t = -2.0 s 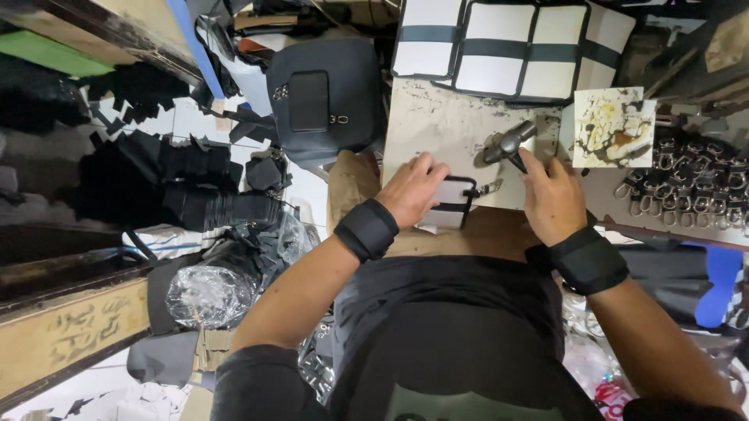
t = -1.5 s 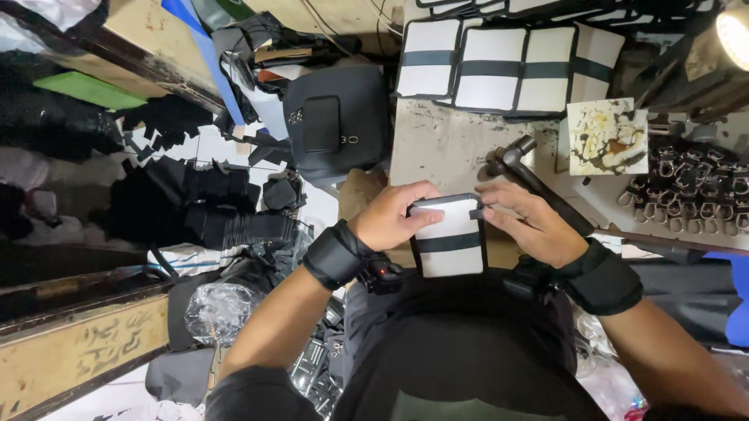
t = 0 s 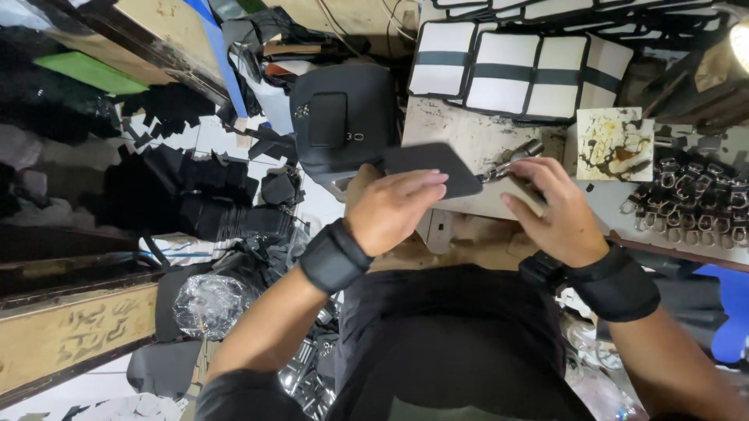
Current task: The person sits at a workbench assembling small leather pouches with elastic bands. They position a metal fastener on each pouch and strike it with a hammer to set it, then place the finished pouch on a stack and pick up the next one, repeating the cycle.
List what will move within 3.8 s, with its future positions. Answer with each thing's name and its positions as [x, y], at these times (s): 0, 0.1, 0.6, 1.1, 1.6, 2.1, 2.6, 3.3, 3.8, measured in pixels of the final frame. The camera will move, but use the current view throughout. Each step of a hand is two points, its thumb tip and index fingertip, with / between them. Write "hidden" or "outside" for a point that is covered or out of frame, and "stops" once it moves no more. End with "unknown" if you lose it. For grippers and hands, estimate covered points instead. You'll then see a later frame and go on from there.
metal clasp with leather tab: [495, 174] [490, 175] [475, 197] stops
left hand: [436, 194]/[443, 194] [442, 198]/[445, 195] [438, 215]/[454, 202] [438, 219]/[460, 201] [440, 220]/[460, 209] [438, 217]/[461, 205] [446, 225]/[462, 206] stops
right hand: [508, 197]/[509, 171] [509, 196]/[515, 171] [492, 212]/[487, 193] [484, 208]/[483, 194] [477, 201]/[473, 191] [479, 200]/[480, 192] [482, 198]/[484, 194] [486, 197]/[486, 195] [479, 196]/[479, 190]

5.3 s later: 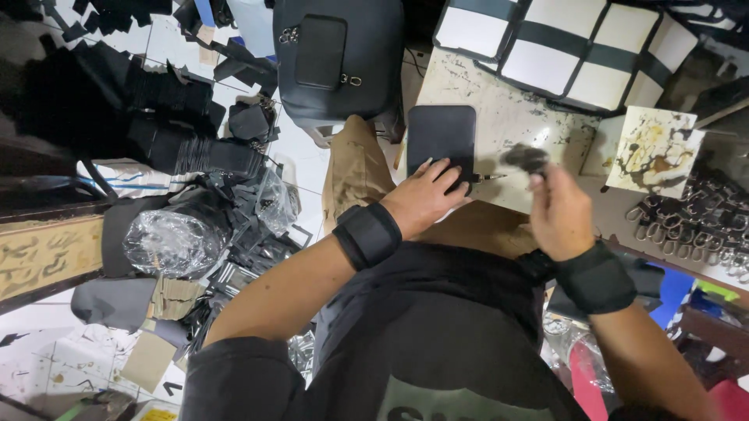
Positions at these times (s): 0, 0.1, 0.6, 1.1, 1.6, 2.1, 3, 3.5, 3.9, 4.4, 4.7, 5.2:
hammer with dark handle: [537, 175] [512, 186] [498, 187] [500, 190] [534, 176] [538, 178] [546, 177] [546, 178] [547, 183] [534, 170] [544, 176] [555, 181]
black and white pouch with elastic band: [441, 150] [441, 149] [443, 149] [443, 152] [410, 148] [295, 49] [323, 57] [329, 44] [328, 54] [339, 51] stops
metal clasp with leather tab: [488, 177] hidden hidden hidden [454, 163] [406, 122] [355, 78] stops
left hand: [451, 193]/[468, 186] [449, 195]/[466, 188] [447, 190]/[451, 194] [460, 198]/[452, 193] [404, 168]/[420, 155] [271, 63]/[285, 20] [324, 82]/[315, 66] [343, 74]/[303, 39] [341, 70]/[320, 34] [450, 96]/[471, 50] [454, 84]/[481, 21] [453, 79]/[477, 30]
right hand: [532, 178]/[535, 173] [505, 193]/[512, 182] [489, 192]/[492, 175] [491, 197]/[498, 184] [533, 187]/[538, 164] [531, 189]/[548, 166] [537, 185]/[556, 166] [537, 190]/[557, 170] [534, 198]/[554, 176] [540, 195]/[544, 158] [547, 209]/[558, 166] [553, 216]/[571, 177]

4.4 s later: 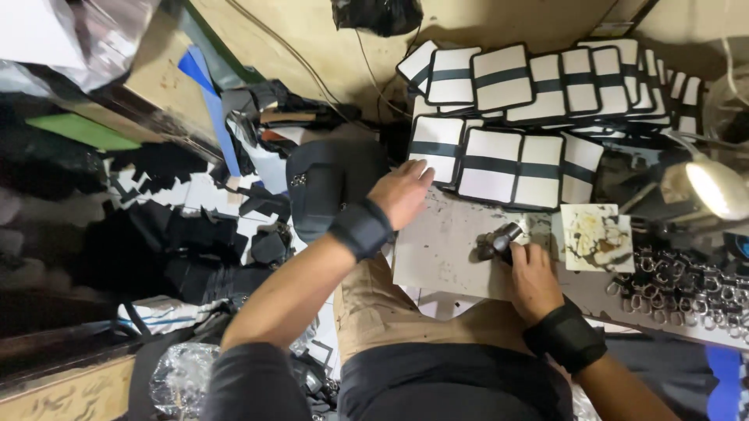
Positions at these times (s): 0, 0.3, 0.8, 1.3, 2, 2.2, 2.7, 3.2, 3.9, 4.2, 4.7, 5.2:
hammer with dark handle: [509, 256] [520, 261] [528, 266] [541, 273] [533, 258] stops
black and white pouch with elastic band: [435, 149] [438, 150] [434, 151] [446, 203] [454, 276] [454, 275] [455, 273] [449, 271] [446, 273] stops
metal clasp with leather tab: hidden hidden hidden hidden hidden hidden [651, 259] [659, 271] [577, 291] [514, 278] [483, 268] [482, 266]
left hand: [423, 206]/[432, 173] [427, 195]/[436, 151] [426, 190]/[436, 156] [439, 251]/[449, 213] [441, 318]/[459, 285] [444, 317]/[460, 284] [449, 281]/[457, 258] [441, 267]/[453, 246] [435, 263]/[445, 250] [437, 274]/[445, 255] [442, 268]/[447, 260] [441, 269]/[448, 262]
right hand: [520, 277]/[515, 245] [530, 290]/[529, 251] [533, 296]/[538, 260] [565, 300]/[577, 282] [614, 294]/[619, 280] [612, 291]/[619, 278] [640, 252]/[653, 248] [647, 269]/[648, 261] [563, 290]/[562, 294] [512, 283]/[510, 280] [481, 268]/[480, 268] [481, 267]/[482, 263]

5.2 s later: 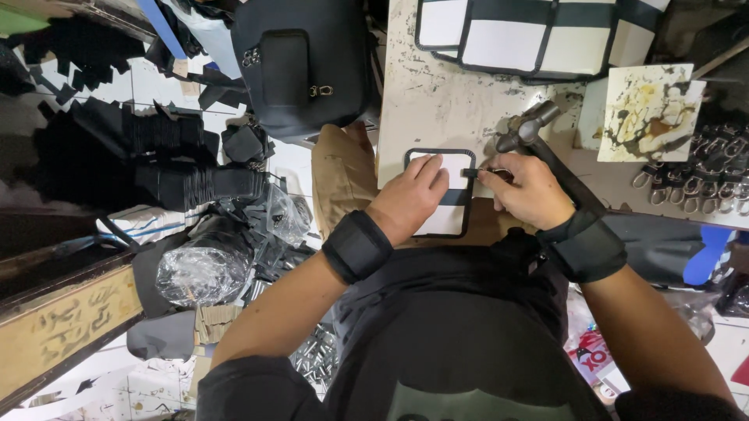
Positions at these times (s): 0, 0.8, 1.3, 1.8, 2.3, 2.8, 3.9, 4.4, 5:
black and white pouch with elastic band: [439, 193] [439, 191] [439, 190] [438, 190] [437, 191] [439, 191] [455, 182] [455, 164] [417, 145]
metal clasp with leather tab: [485, 173] [485, 172] [487, 170] [488, 170] [489, 170] [491, 171] [494, 173] [510, 174] [472, 166]
left hand: [436, 180]/[444, 171] [435, 182]/[448, 172] [435, 190]/[462, 171] [434, 198]/[465, 170] [433, 198]/[464, 169] [432, 196]/[467, 166] [426, 177]/[428, 174] [425, 184]/[434, 171] [428, 197]/[436, 173]
right hand: [484, 175]/[485, 170] [484, 175]/[484, 169] [485, 174]/[485, 167] [486, 174]/[486, 169] [487, 174]/[487, 169] [486, 174]/[488, 168] [504, 177]/[497, 164] [507, 178]/[502, 167] [485, 189]/[482, 163]

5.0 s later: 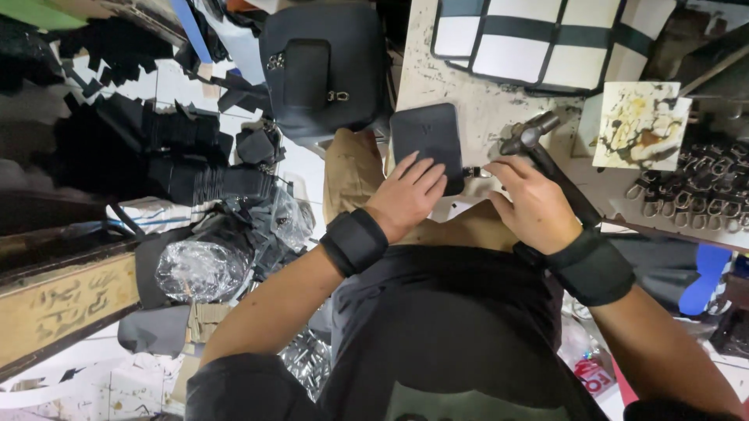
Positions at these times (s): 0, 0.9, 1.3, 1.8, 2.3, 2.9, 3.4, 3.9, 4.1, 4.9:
hammer with dark handle: [550, 166] [550, 166] [550, 166] [550, 166] [550, 166] [539, 157] [482, 184] [477, 189] [471, 191] [478, 184]
left hand: [434, 201]/[443, 178] [441, 194]/[462, 178] [440, 192]/[463, 177] [438, 193]/[463, 177] [441, 196]/[462, 178] [429, 201]/[457, 179] [440, 191]/[451, 183] [446, 192]/[444, 183] [445, 193]/[444, 184] [437, 189]/[441, 185]
right hand: [489, 194]/[487, 169] [489, 180]/[490, 167] [491, 183]/[490, 168] [493, 177]/[489, 167] [495, 177]/[488, 168] [541, 169]/[551, 149] [491, 190]/[495, 171] [482, 198]/[481, 176] [477, 202]/[476, 179] [481, 193]/[479, 170]

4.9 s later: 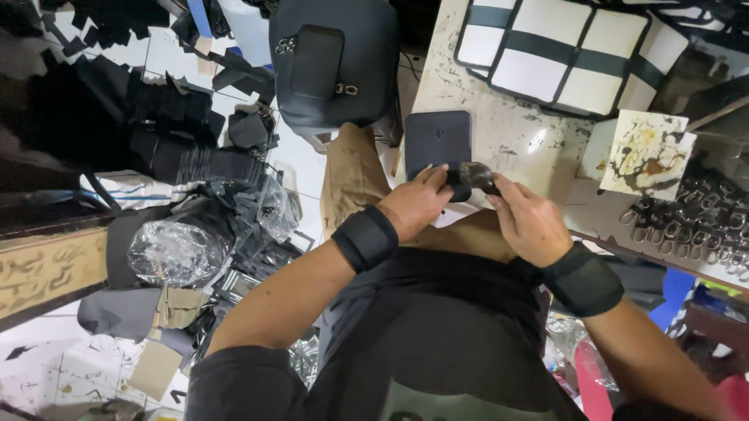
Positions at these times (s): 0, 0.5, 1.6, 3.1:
hammer with dark handle: [493, 191] [493, 198] [533, 156] [554, 173]
black and white pouch with elastic band: [438, 154] [439, 154] [433, 153] [327, 67]
left hand: [444, 190]/[449, 187] [446, 189]/[447, 187] [450, 194]/[443, 190] [324, 102]/[332, 95]
right hand: [490, 199]/[491, 177] [490, 210]/[491, 193] [517, 180]/[518, 152] [489, 194]/[489, 179]

